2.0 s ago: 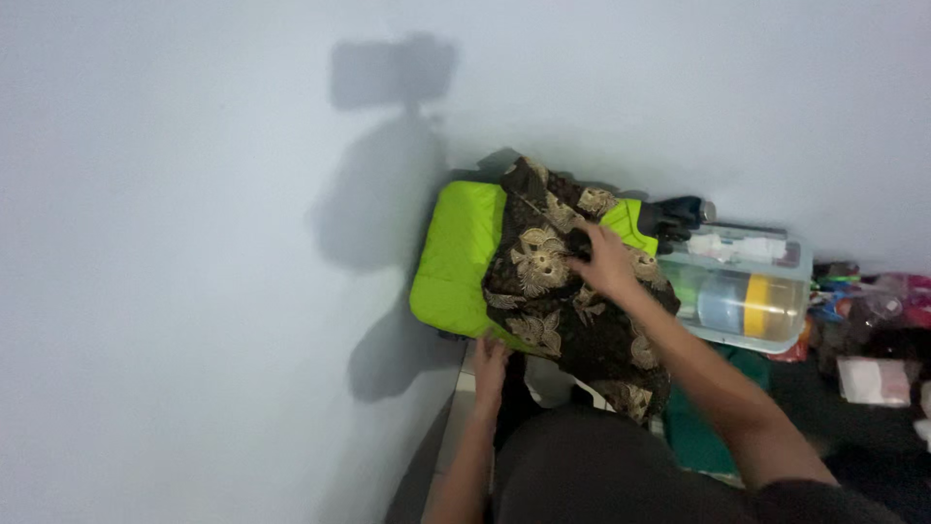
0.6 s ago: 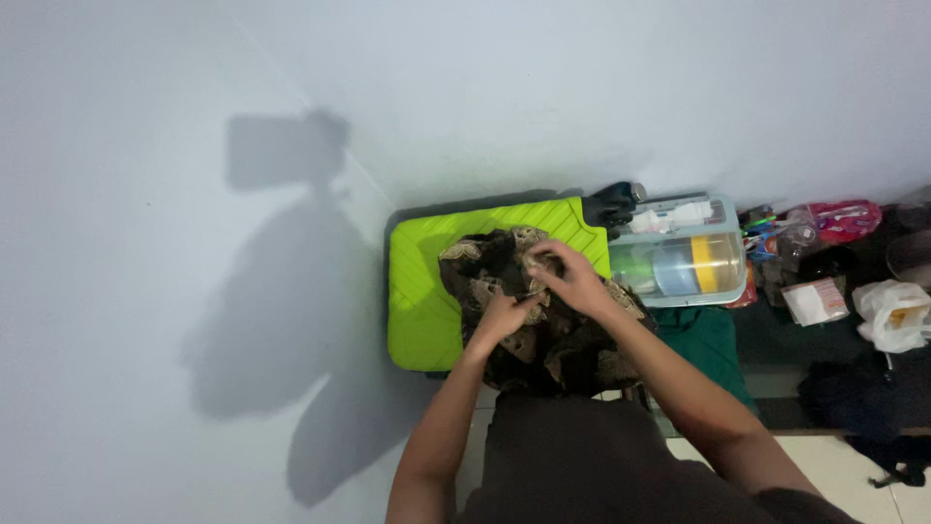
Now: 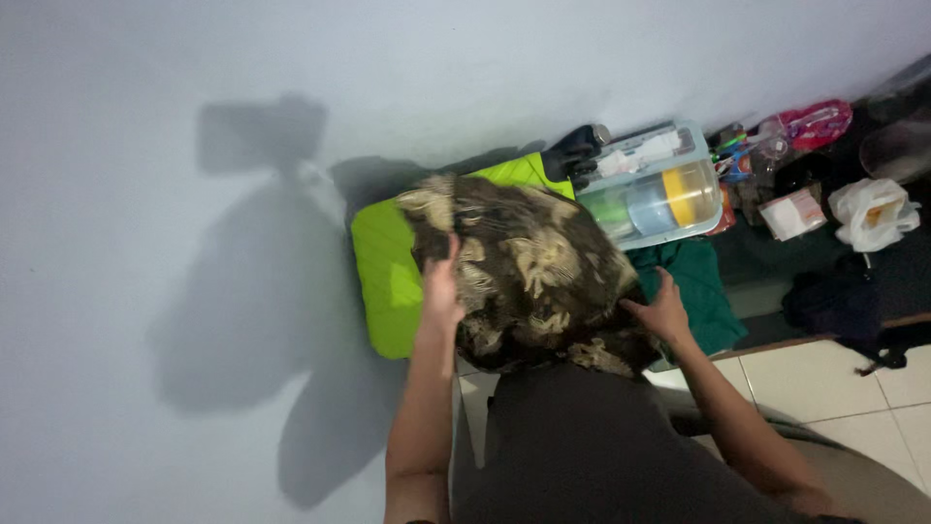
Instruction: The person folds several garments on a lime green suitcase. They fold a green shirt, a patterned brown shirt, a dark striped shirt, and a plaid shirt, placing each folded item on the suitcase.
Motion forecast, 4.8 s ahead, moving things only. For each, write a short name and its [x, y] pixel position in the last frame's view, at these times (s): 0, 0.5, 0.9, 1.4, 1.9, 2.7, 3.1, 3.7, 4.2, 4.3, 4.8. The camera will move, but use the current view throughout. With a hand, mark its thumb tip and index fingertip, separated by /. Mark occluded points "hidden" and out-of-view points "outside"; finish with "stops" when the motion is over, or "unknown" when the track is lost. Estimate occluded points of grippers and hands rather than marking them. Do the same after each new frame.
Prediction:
brown patterned batik shirt: [531, 277] [508, 300] [514, 299] [487, 322] [472, 305] [510, 300] [484, 300] [514, 311] [549, 402] [544, 380] [509, 274]
left hand: [448, 248]/[432, 252] [394, 324]/[401, 322] [467, 417]/[468, 416] [472, 297]/[457, 299] [403, 265]/[389, 270] [418, 324]/[422, 317] [351, 281]/[345, 286] [351, 331]/[351, 325] [345, 519]/[375, 432] [351, 444]/[365, 367] [365, 224]/[344, 252]
right hand: [622, 303]/[655, 270] [626, 281]/[636, 276] [552, 173]/[559, 174] [450, 255]/[445, 243] [529, 299]/[533, 283] [559, 194]/[552, 184] [581, 221]/[577, 210] [724, 197]/[716, 191] [783, 237]/[771, 232] [753, 227]/[741, 224] [635, 153]/[642, 146]

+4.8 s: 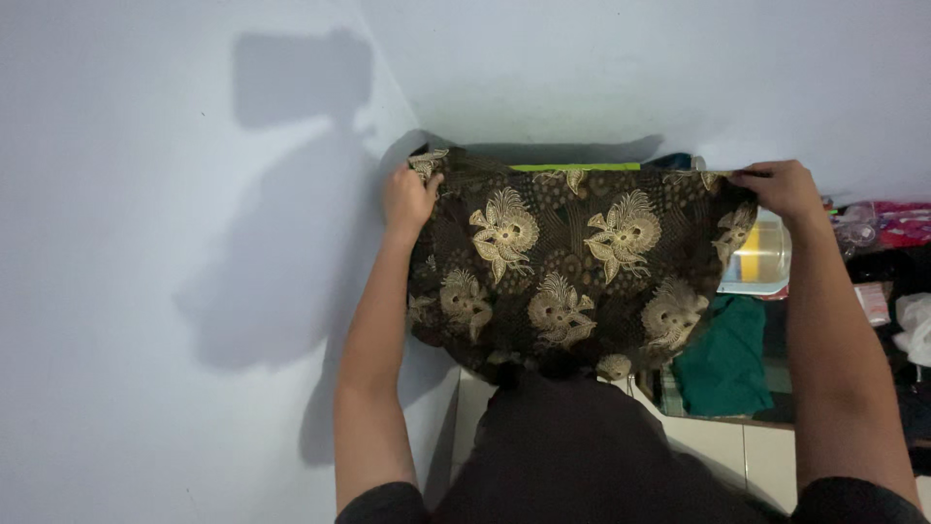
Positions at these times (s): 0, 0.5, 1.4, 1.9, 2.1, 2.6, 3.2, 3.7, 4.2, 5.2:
brown patterned batik shirt: [567, 265] [570, 261] [555, 293] [552, 296] [554, 297] [551, 301] [546, 304] [541, 308] [548, 295] [547, 279]
left hand: [443, 176]/[414, 198] [424, 159]/[417, 172] [401, 269]/[398, 251] [414, 253]/[413, 269] [416, 238]/[411, 244] [400, 261]/[398, 263] [406, 263]/[407, 265] [411, 236]/[417, 235] [385, 222]/[384, 230] [420, 243]/[383, 232]
right hand: [733, 179]/[741, 174] [741, 158]/[738, 157] [741, 241]/[744, 230] [708, 265]/[717, 246] [721, 251]/[723, 236] [718, 293]/[728, 264] [702, 302]/[705, 281] [676, 263]/[652, 283] [707, 230]/[703, 229] [704, 244]/[726, 238]

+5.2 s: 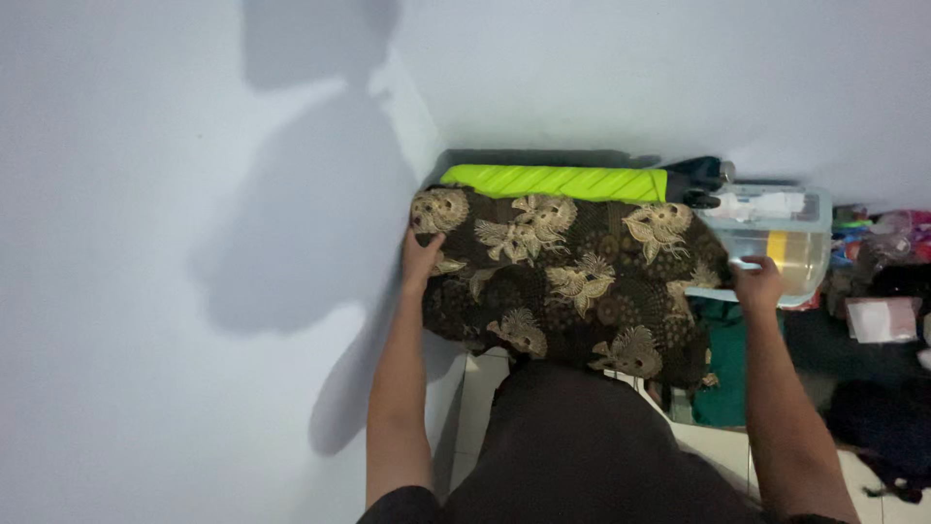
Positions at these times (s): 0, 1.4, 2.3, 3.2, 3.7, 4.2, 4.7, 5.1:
brown patterned batik shirt: [567, 277] [568, 278] [557, 270] [564, 275] [559, 242] [564, 238] [579, 240] [562, 239]
left hand: [443, 233]/[407, 220] [446, 238]/[437, 246] [453, 312]/[438, 296] [429, 302]/[443, 306] [443, 234]/[442, 231] [493, 253]/[471, 227] stops
right hand: [730, 252]/[752, 247] [532, 258]/[531, 257] [713, 312]/[706, 314] [746, 341]/[751, 332] [725, 260]/[723, 249] [718, 269]/[715, 273] [802, 268]/[795, 278] [712, 284]/[683, 291]

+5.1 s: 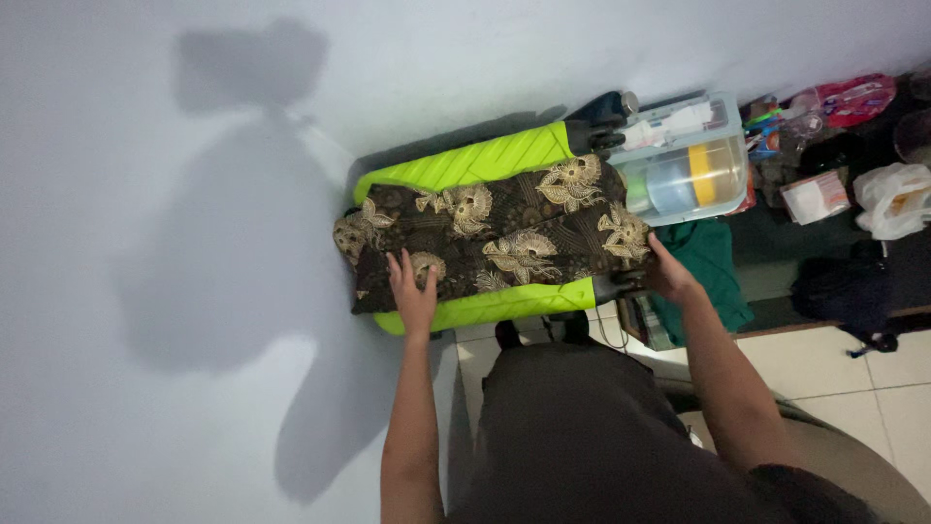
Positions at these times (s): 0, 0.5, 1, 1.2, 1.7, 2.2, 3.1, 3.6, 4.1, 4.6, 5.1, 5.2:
brown patterned batik shirt: [495, 233] [513, 229] [494, 233] [492, 230] [499, 231] [505, 231] [520, 233] [550, 225] [545, 230] [544, 231] [551, 245] [553, 246]
left hand: [435, 266]/[403, 248] [448, 274]/[401, 252] [407, 298]/[362, 307] [398, 300]/[367, 317] [388, 272]/[379, 278] [391, 268]/[403, 257] [538, 290]/[511, 241] [543, 257]/[510, 211] [548, 251]/[515, 210] [536, 241]/[508, 212] [532, 212]/[512, 187] [533, 215]/[514, 195]
right hand: [648, 231]/[626, 244] [688, 213]/[697, 202] [538, 247]/[533, 226] [470, 270]/[465, 232] [466, 270]/[463, 232] [463, 276]/[458, 239] [544, 249]/[513, 234] [612, 202]/[575, 193] [623, 213]/[609, 212] [675, 208]/[667, 210] [585, 308]/[572, 313] [587, 305]/[574, 311]

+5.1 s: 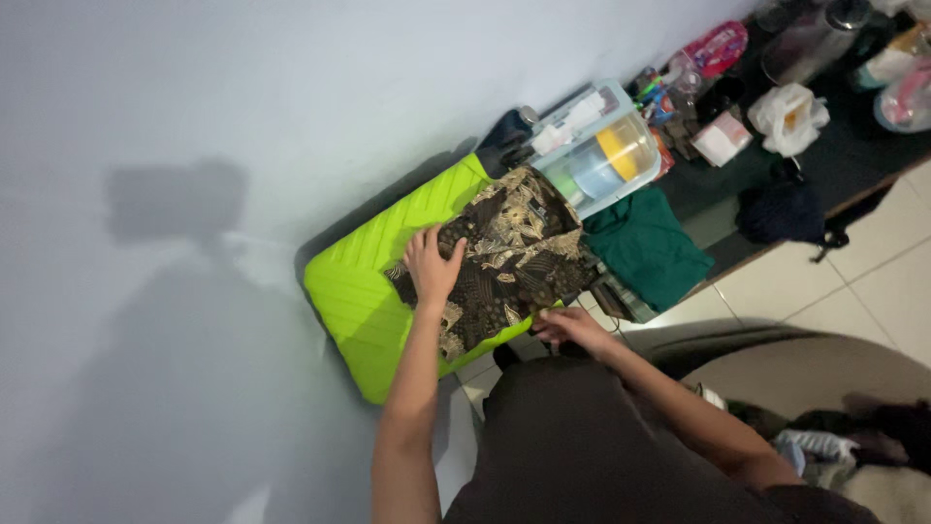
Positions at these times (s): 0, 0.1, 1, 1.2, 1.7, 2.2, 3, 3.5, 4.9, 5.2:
brown patterned batik shirt: [498, 262] [500, 262] [565, 281] [639, 276] [701, 247] [678, 186] stops
dark pinstriped shirt: hidden hidden [725, 483] [725, 483] [725, 483] [725, 483] [725, 483] [725, 483] [792, 390] [793, 397]
left hand: [462, 239]/[436, 223] [463, 242]/[441, 229] [541, 280]/[542, 264] [598, 266]/[598, 269] [657, 220]/[645, 230] [629, 206]/[600, 189] [684, 214]/[662, 196] [743, 266]/[737, 251] [716, 348]/[724, 336] [741, 368]/[784, 350]
right hand: [545, 312]/[536, 319] [545, 308]/[538, 317] [605, 282]/[579, 286] [679, 279]/[670, 291] [721, 235]/[725, 249] [700, 173]/[710, 159] [687, 200]/[687, 194] [751, 283]/[747, 280] [770, 405]/[763, 402] [770, 423]/[756, 416]

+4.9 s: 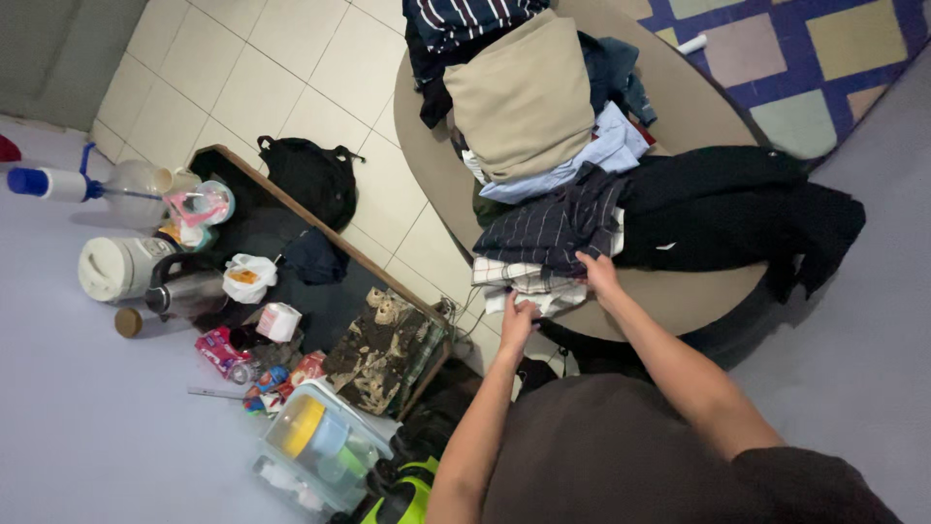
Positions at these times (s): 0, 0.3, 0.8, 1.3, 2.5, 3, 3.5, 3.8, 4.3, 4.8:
dark pinstriped shirt: [553, 229] [560, 232] [565, 233] [598, 220] [430, 446] [460, 513] [462, 507] outside outside outside
left hand: [531, 301]/[515, 285] [546, 276]/[517, 247] [566, 282]/[559, 248] [570, 283]/[558, 229] [426, 394]/[414, 381] [441, 505]/[428, 489] outside/[479, 512] outside outside outside
right hand: [574, 248]/[571, 248] [594, 251]/[589, 255] [606, 255]/[624, 279] [612, 252]/[609, 253] outside outside outside outside outside outside

